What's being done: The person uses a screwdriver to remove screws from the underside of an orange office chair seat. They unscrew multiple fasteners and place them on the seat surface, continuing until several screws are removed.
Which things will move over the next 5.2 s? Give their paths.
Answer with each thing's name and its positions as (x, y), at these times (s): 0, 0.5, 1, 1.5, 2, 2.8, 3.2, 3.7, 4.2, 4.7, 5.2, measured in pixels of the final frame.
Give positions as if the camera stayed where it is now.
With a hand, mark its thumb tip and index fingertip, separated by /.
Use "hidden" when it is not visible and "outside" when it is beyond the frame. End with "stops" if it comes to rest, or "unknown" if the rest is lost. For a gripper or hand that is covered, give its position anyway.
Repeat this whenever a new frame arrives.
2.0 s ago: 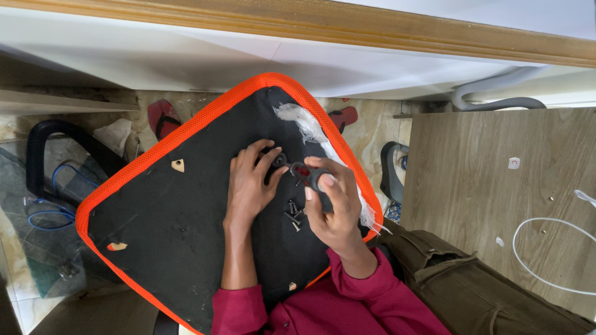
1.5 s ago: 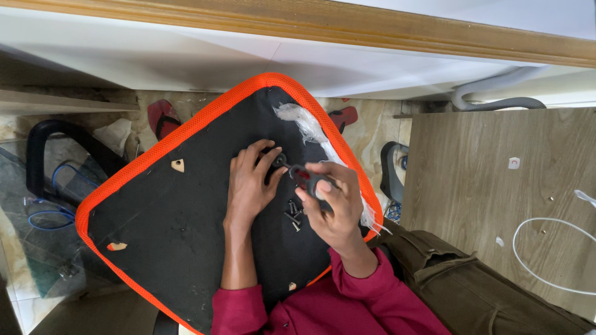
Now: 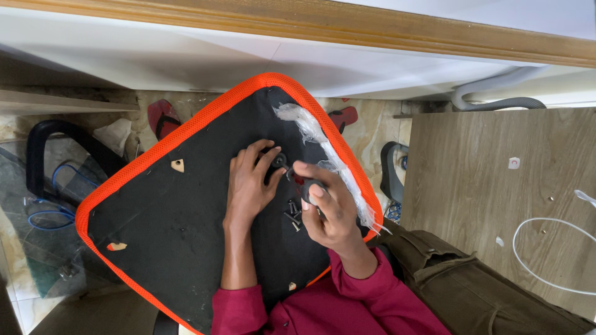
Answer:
black chair seat with orange trim: (233, 210) (233, 210) (233, 210) (233, 210) (233, 210) (233, 210) (233, 210) (233, 210) (233, 210) (229, 210) (249, 201)
red and black screwdriver: (304, 183) (304, 182) (303, 184) (303, 180) (306, 173) (304, 181) (349, 170) (360, 189) (325, 172) (328, 139) (371, 150)
round black plastic spacer with screw: (279, 161) (279, 161) (281, 161) (282, 160) (279, 158) (278, 162) (275, 165) (277, 176) (304, 185) (331, 194) (331, 194)
left hand: (283, 172)/(278, 147) (284, 172)/(278, 147) (285, 172)/(280, 148) (286, 170)/(279, 147) (286, 168)/(277, 145) (283, 170)/(279, 147) (283, 168)/(278, 151) (282, 179)/(284, 170) (294, 192)/(293, 180) (167, 156)/(142, 148) (226, 128)/(199, 114)
right hand: (301, 195)/(314, 186) (299, 193)/(314, 184) (295, 198)/(309, 189) (296, 194)/(314, 187) (307, 187)/(323, 174) (309, 187)/(329, 182) (365, 177)/(410, 158) (367, 167)/(375, 147) (314, 173)/(320, 154) (310, 124)/(327, 99) (354, 140)/(369, 126)

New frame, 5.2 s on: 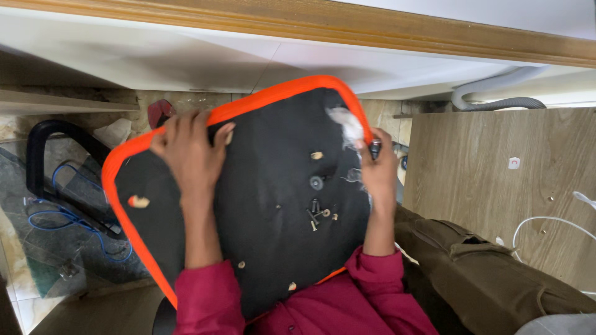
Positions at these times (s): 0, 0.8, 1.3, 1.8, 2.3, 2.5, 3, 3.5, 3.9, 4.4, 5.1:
black chair seat with orange trim: (253, 198) (260, 197) (261, 198) (261, 198) (267, 200) (268, 203) (278, 217) stops
red and black screwdriver: (374, 149) (346, 156) (349, 189) stops
black screw: (312, 217) (312, 217) (312, 217) (309, 214) (312, 215) (312, 216) (310, 242) (272, 152) hidden hidden hidden
left hand: (230, 127)/(204, 113) (248, 151)/(243, 138) (250, 157)/(250, 150) (251, 158)/(251, 151) (245, 110)/(227, 100) (252, 117)/(237, 108) (258, 144)/(257, 124) (269, 155)/(267, 143) (269, 148)/(264, 140) stops
right hand: (357, 139)/(372, 126) (331, 156)/(348, 133) (329, 225)/(328, 209) (312, 218)/(317, 204) (317, 219)/(319, 204) (317, 218)/(318, 207) (317, 243)/(321, 238) (284, 159)/(278, 148) (272, 148)/(264, 135) (264, 146)/(269, 137) (266, 148)/(267, 138)

